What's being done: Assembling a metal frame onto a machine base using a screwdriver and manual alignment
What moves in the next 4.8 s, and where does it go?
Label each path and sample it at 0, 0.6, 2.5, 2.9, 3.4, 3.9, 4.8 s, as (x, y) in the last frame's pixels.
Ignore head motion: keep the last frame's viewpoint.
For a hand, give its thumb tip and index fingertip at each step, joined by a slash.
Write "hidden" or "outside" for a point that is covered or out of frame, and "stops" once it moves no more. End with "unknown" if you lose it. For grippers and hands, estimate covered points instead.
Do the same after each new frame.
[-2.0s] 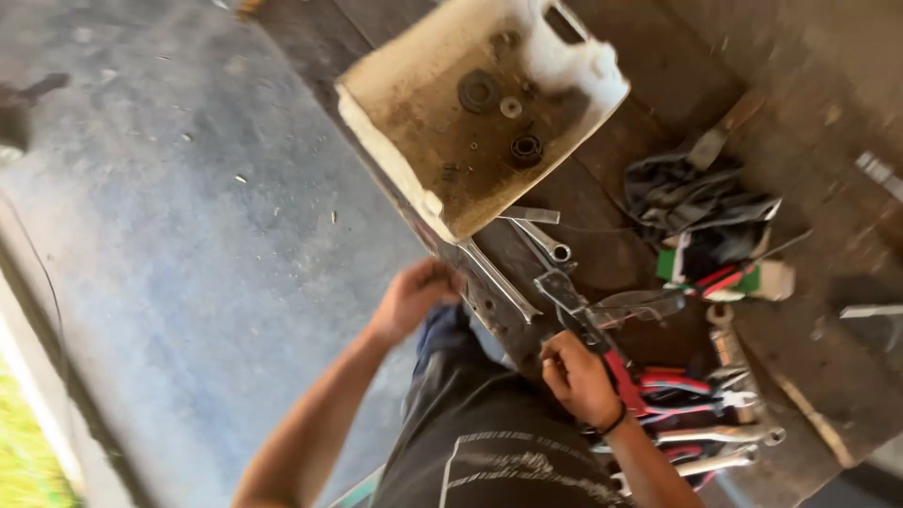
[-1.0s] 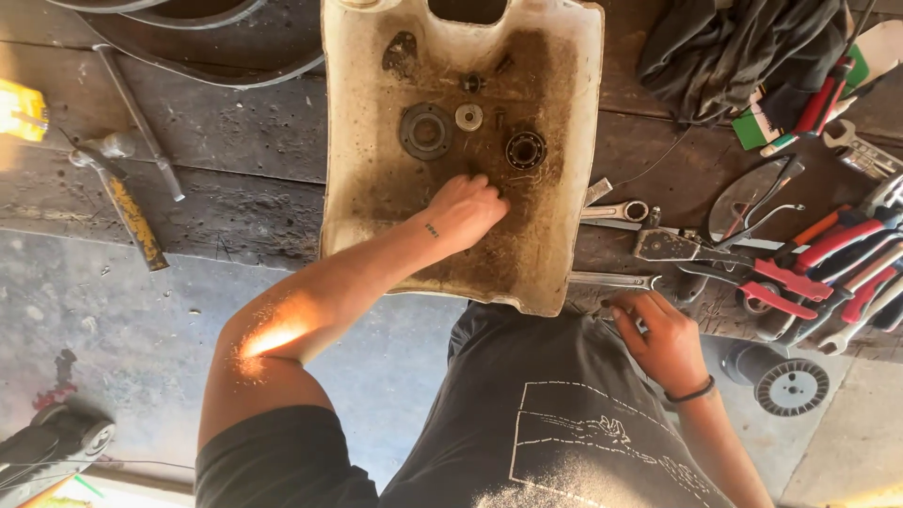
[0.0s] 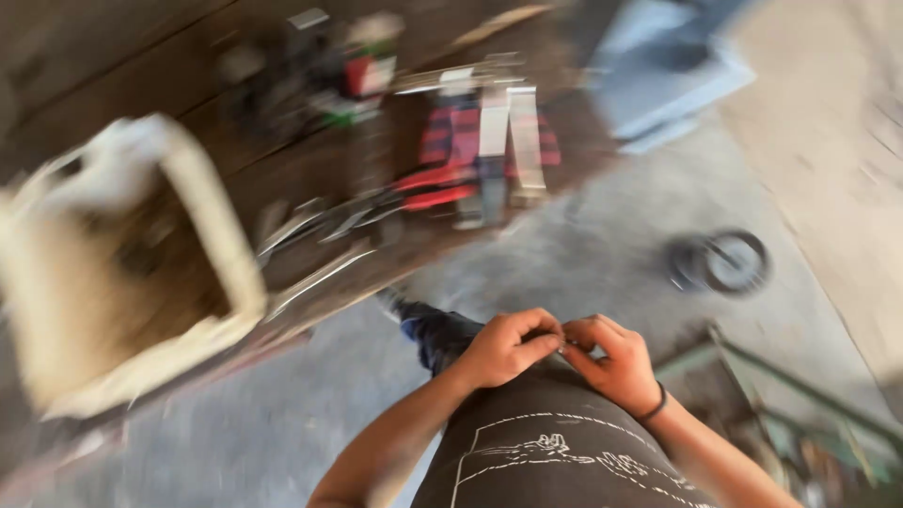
small dark screwdriver: (567, 343) (849, 313) hidden hidden hidden hidden hidden
left hand: (559, 338)/(564, 336) (812, 303)/(810, 314) unknown
right hand: (559, 346)/(565, 338) (840, 309)/(846, 300) outside outside unknown

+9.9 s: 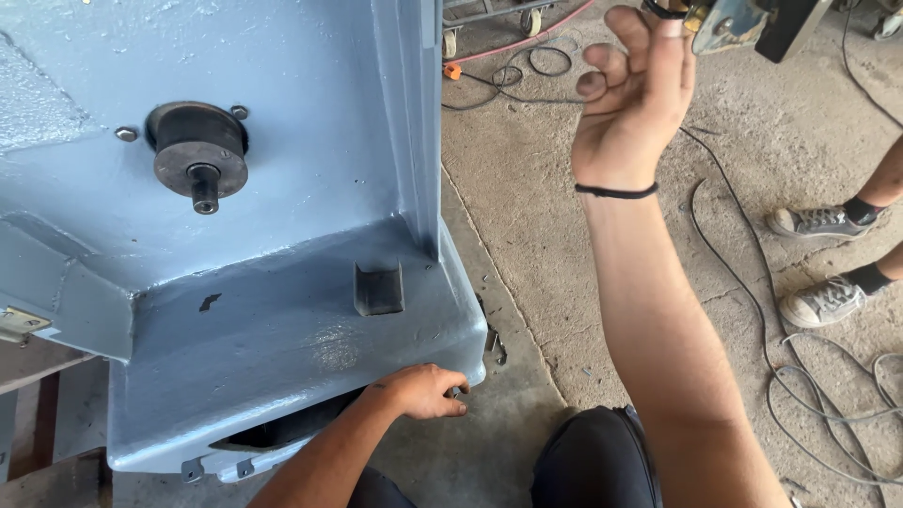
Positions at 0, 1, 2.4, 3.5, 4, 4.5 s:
U-shaped blue-grey metal switch cover: (378, 289) (378, 289) (427, 284) (633, 66) (635, 67) (639, 73)
small dark screwdriver: hidden (426, 295) (465, 281) hidden hidden hidden
left hand: (465, 410)/(465, 393) (403, 292)/(414, 287) (439, 339)/(395, 268) (671, 108)/(583, 19) (655, 86)/outside (657, 86)/outside
right hand: (670, 25)/(646, 17) (411, 297)/(406, 282) (454, 284)/(451, 271) (691, 90)/(664, 20) (703, 88)/(676, 19) (713, 72)/(714, 1)

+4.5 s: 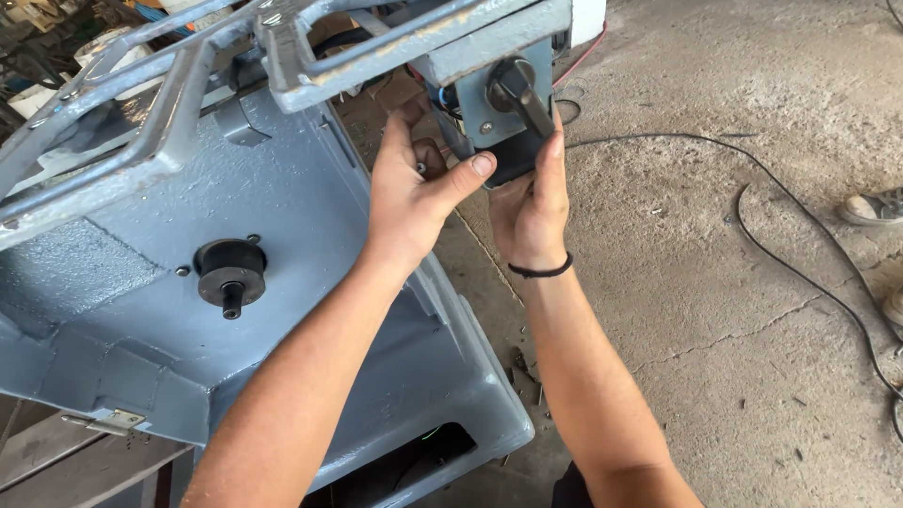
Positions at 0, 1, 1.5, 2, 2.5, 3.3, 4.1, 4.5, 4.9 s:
U-shaped blue-grey metal switch cover: (494, 152) (465, 117) (450, 109) (460, 112) (456, 110) (445, 110) stops
left hand: (491, 165)/(449, 105) (479, 126)/(445, 87) (474, 134)/(457, 95) (490, 148)/(446, 106) (484, 133)/(451, 93) (467, 130)/(435, 98) (448, 125)/(431, 105) (398, 146)/(371, 86) (441, 149)/(404, 59)
right hand: (560, 135)/(547, 82) (566, 66)/(506, 41) (567, 88)/(487, 56) (511, 161)/(530, 127) (489, 154)/(513, 117) (460, 176)/(518, 129) (449, 189)/(515, 141) (502, 166)/(566, 56) (480, 176)/(545, 61)

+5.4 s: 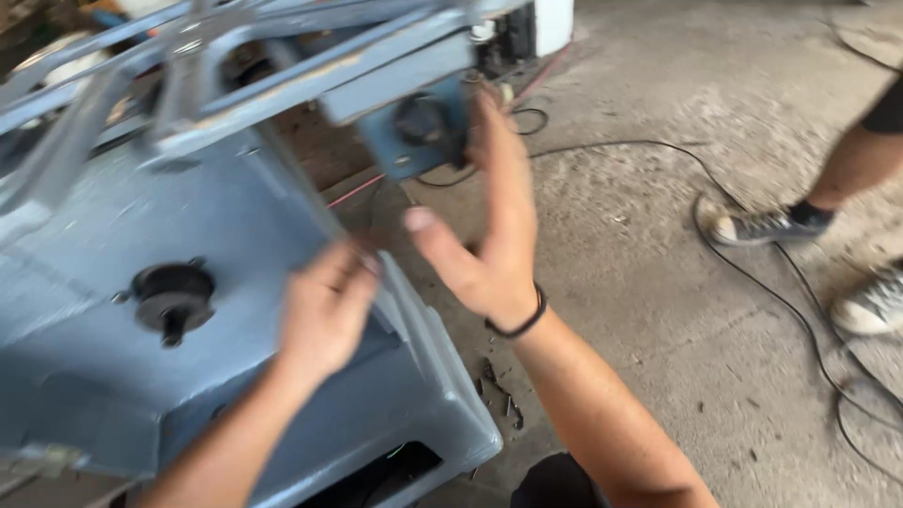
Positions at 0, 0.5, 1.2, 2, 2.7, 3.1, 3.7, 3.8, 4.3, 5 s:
small dark screwdriver: hidden (344, 406) (366, 375) (365, 377) hidden hidden hidden hidden hidden hidden
left hand: (372, 263)/(383, 252) (308, 378)/(351, 365) (349, 378)/(354, 358) (348, 376)/(359, 374) (368, 395)/(387, 399) (389, 394)/(404, 402) (380, 408)/(394, 418) stops
right hand: (414, 213)/(482, 103) (326, 402)/(321, 394) (347, 377)/(346, 370) (345, 382)/(343, 373) (401, 168)/(417, 180) unknown

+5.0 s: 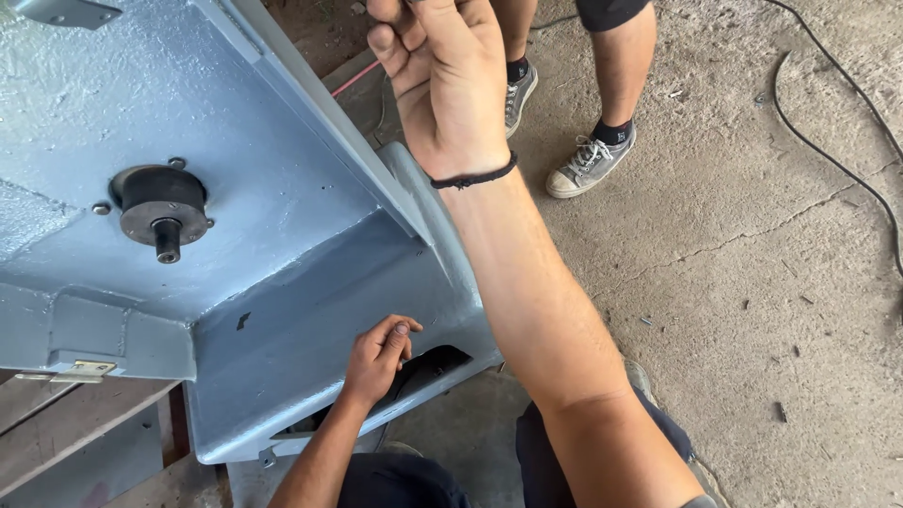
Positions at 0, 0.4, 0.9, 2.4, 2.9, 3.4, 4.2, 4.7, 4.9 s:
left hand: (405, 324)/(420, 334) (407, 325)/(421, 333) (408, 323)/(421, 331) (416, 316)/(426, 325) (421, 316)/(430, 324) stops

